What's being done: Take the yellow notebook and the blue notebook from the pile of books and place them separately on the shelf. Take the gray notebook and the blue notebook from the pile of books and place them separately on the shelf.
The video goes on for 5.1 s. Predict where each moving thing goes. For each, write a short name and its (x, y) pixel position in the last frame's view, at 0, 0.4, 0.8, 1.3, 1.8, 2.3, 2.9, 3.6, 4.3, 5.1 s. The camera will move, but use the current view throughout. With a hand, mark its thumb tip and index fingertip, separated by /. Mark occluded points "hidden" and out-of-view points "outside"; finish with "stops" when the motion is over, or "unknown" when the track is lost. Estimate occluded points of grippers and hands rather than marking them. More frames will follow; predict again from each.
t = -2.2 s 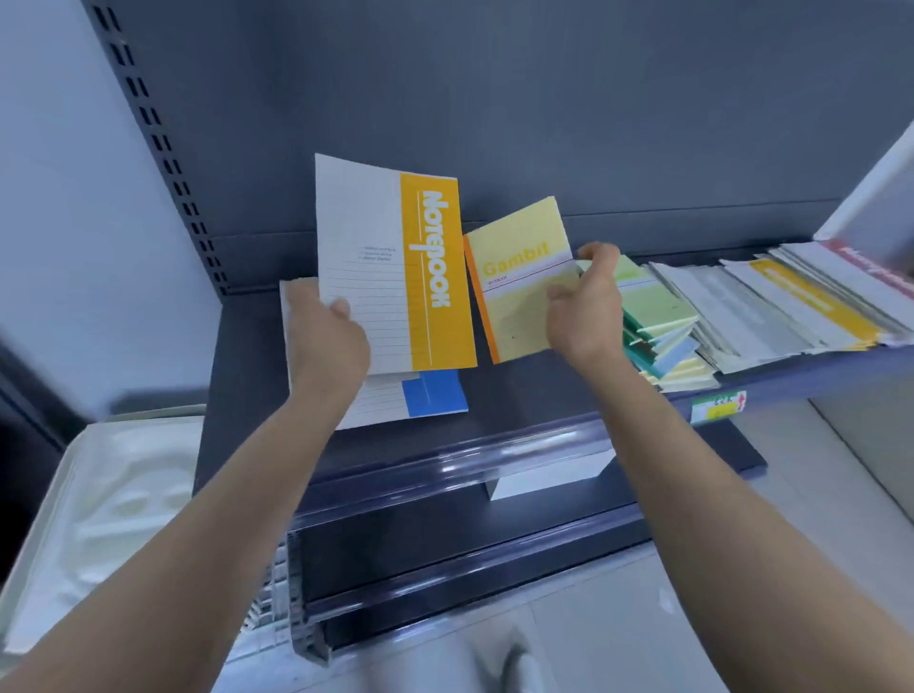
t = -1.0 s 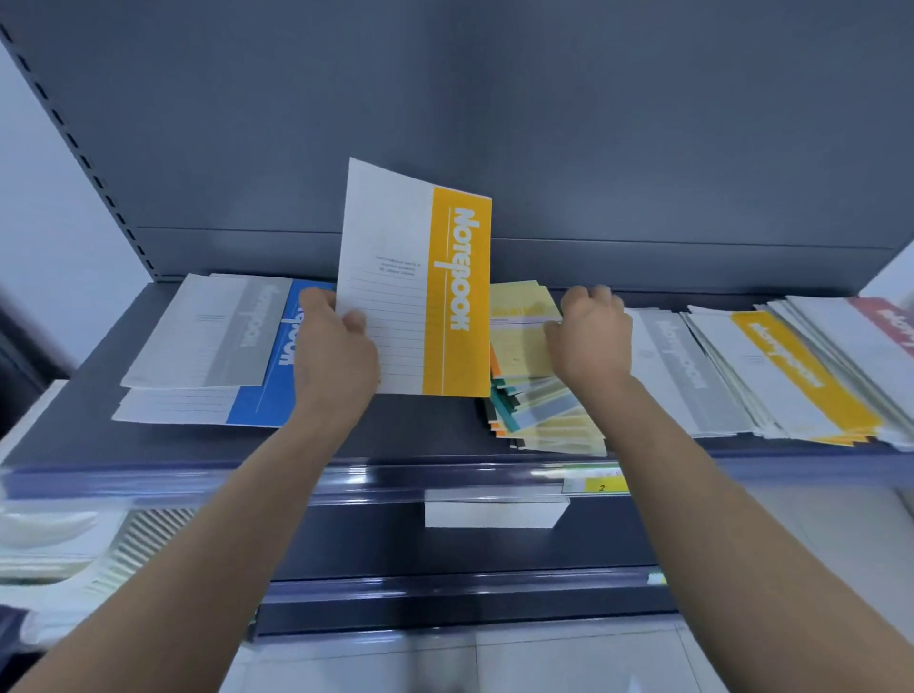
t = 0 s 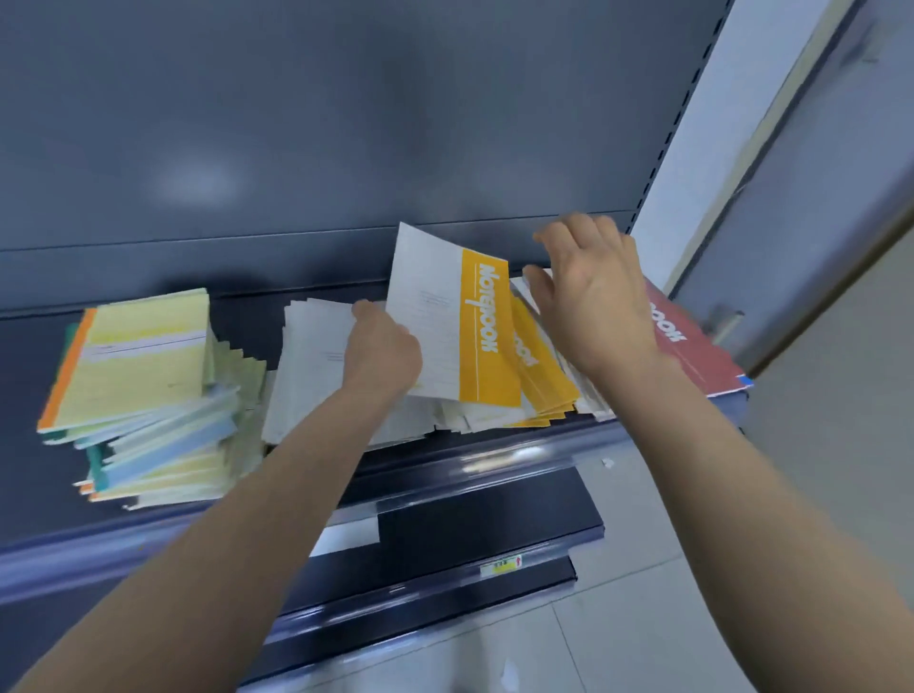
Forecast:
white notebook with yellow band: (450, 321) (490, 357) (477, 335) stops
large notebook with blue band: outside outside outside outside outside outside outside outside outside (132, 331)
left hand: (394, 328)/(389, 314) (455, 360)/(431, 349) (441, 336)/(412, 314) outside outside outside outside outside outside outside
right hand: (545, 268)/(552, 255) (559, 259)/(557, 239) (502, 259)/(497, 233) outside outside outside outside outside outside (118, 326)/(115, 291)

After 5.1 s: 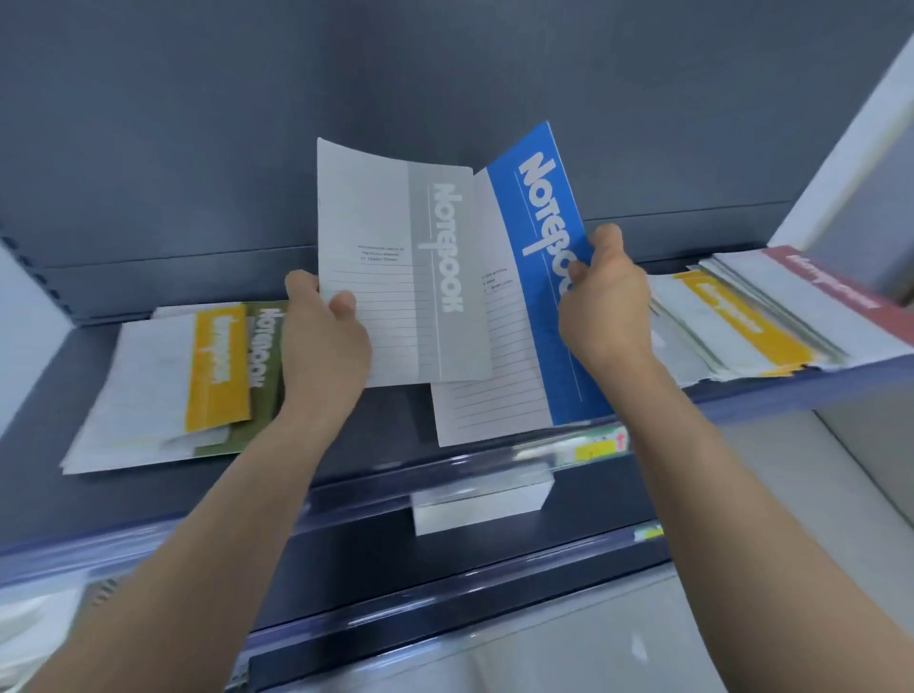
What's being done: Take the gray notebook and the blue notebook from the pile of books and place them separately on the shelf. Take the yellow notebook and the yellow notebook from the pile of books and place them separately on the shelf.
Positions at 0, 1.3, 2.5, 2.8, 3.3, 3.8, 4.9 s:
white notebook with gray band: (403, 269) (740, 209) (740, 260) (682, 270) (608, 333) stops
large notebook with blue band: (517, 293) (795, 257) (773, 315) (805, 302) stops
left hand: (335, 289)/(331, 290) (710, 211)/(705, 214) (728, 271)/(716, 269) (667, 281)/(654, 276) (586, 337)/(549, 303) (632, 285)/(613, 262) (189, 366)/(164, 348)
right hand: (583, 278)/(582, 253) (886, 228)/(895, 211) (849, 244)/(838, 234) (807, 200)/(790, 189) (748, 207)/(736, 198) (733, 209)/(719, 194) (286, 264)/(283, 245)

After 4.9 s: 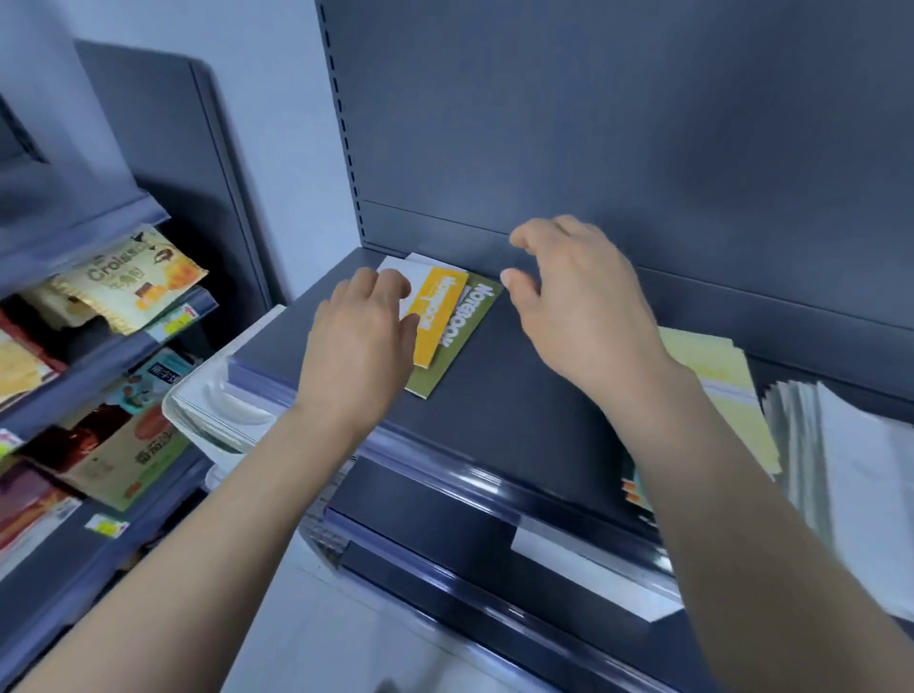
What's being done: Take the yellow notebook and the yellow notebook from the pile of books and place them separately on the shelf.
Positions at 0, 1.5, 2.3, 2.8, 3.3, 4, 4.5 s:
white notebook with yellow band: (421, 304) (394, 306) (277, 259) (343, 253) (514, 287) (577, 301) (804, 343)
small yellow Gambit notebook: hidden hidden (398, 309) (430, 279) (626, 348) (688, 389) (689, 390)
left hand: (405, 312)/(397, 291) (342, 296)/(340, 290) (223, 252)/(222, 244) (288, 239)/(282, 237) (451, 266)/(442, 269) (520, 289)/(510, 293) (710, 315)/(691, 320)
right hand: (510, 261)/(517, 243) (429, 269)/(443, 265) (383, 308)/(429, 313) (458, 285)/(479, 274) (677, 362)/(716, 336) (739, 389)/(770, 376) outside

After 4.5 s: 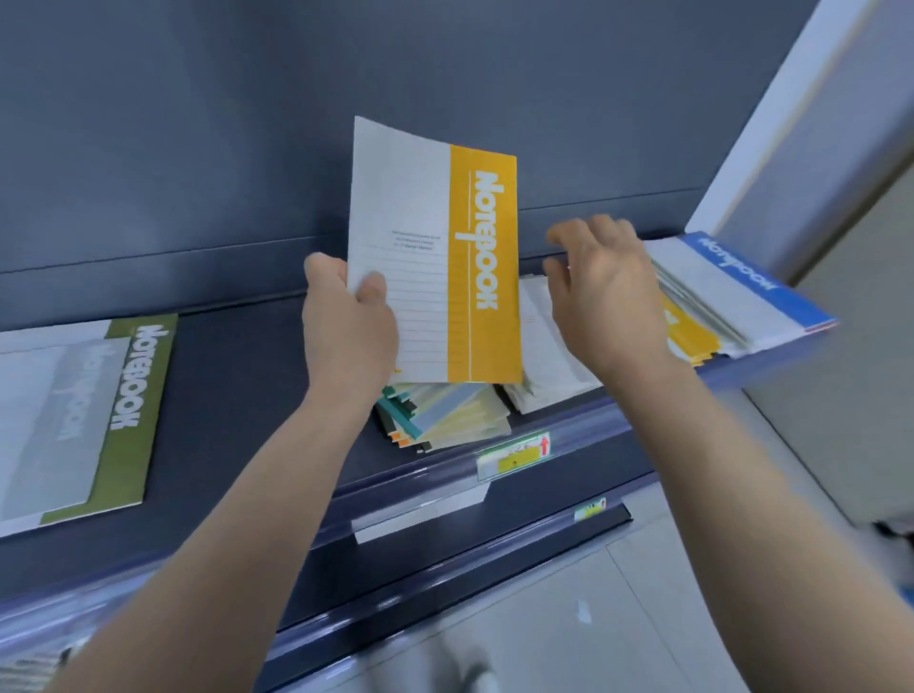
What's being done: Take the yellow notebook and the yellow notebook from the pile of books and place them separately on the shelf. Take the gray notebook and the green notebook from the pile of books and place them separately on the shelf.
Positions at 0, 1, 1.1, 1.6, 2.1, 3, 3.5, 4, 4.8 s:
white notebook with yellow band: (436, 257) (617, 317) (618, 316) (619, 303) stops
white notebook with gray band: (43, 429) (43, 429) (43, 429) (43, 429) (43, 429) (43, 429) (43, 429) outside outside
large notebook with green band: (107, 421) (107, 421) (107, 421) (107, 421) (107, 421) (107, 421) (107, 421) (56, 429) (15, 383)
left hand: (363, 265)/(352, 276) (622, 315)/(589, 299) (623, 318)/(595, 303) (633, 250)/(620, 231) (423, 322)/(402, 295) outside outside outside outside
right hand: (567, 260)/(563, 248) (761, 216)/(752, 202) (750, 213)/(741, 195) (693, 209)/(683, 185) (488, 254)/(467, 215) outside outside/(3, 278) (81, 402)/(131, 368) (80, 352)/(94, 323)

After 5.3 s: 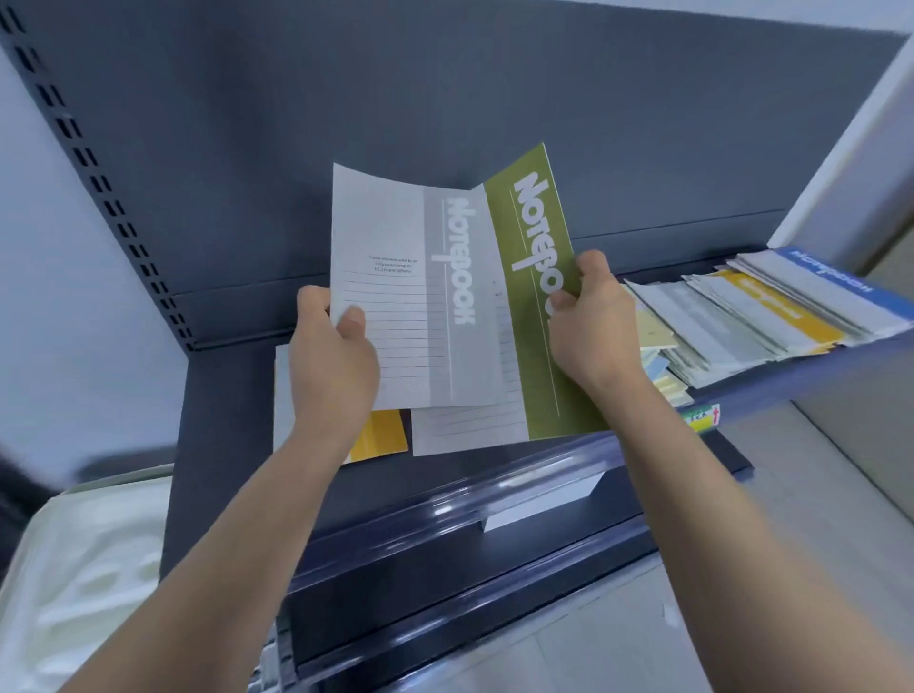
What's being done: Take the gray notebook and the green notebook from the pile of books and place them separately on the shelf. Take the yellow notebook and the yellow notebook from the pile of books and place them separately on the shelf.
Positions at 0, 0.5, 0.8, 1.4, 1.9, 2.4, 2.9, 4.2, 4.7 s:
white notebook with gray band: (414, 293) (706, 276) (794, 285) (717, 261) (692, 321) (703, 327) stops
large notebook with green band: (514, 312) (786, 302) (877, 299) (849, 229) (789, 230) (815, 226) (836, 252) (784, 283) (784, 283)
left hand: (344, 307)/(346, 306) (665, 284)/(669, 284) (767, 287)/(766, 288) (701, 256)/(693, 257) (692, 323)/(673, 313) (768, 272)/(764, 255) (875, 233)/(871, 223) outside outside
right hand: (564, 287)/(567, 270) (882, 287)/(880, 265) outside outside (875, 206)/(869, 195) (913, 200)/(905, 191) outside outside outside

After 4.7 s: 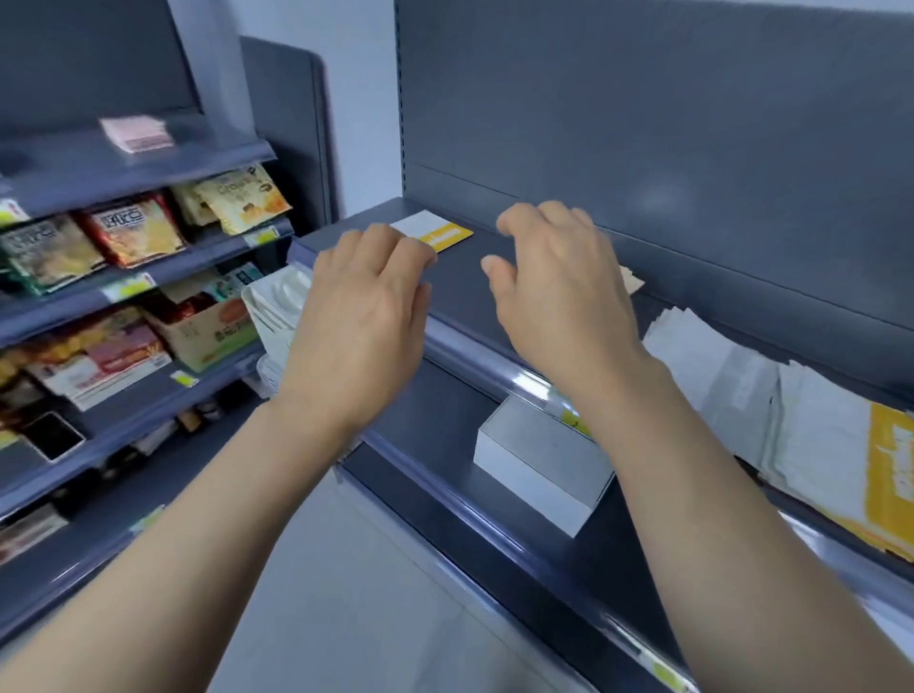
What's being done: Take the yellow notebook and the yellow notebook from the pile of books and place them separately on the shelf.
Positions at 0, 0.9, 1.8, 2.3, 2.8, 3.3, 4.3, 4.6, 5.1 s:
white notebook with yellow band: (428, 231) (428, 231) (396, 221) (346, 180) (361, 164) (435, 147) (674, 251) (772, 284) (873, 408)
small yellow Gambit notebook: hidden hidden (410, 225) (402, 229) (415, 213) (471, 164) (786, 301) outside outside
left hand: (412, 280)/(416, 260) (379, 198)/(374, 185) (365, 208)/(367, 208) (319, 178)/(320, 173) (332, 164)/(334, 161) (398, 154)/(396, 154) (608, 248)/(613, 248) (701, 271)/(701, 276) (807, 377)/(803, 371)
right hand: (495, 244)/(503, 221) (438, 157)/(447, 156) (436, 199)/(448, 200) (398, 228)/(445, 229) (426, 216)/(443, 218) (494, 174)/(519, 149) (833, 324)/(873, 289) outside outside

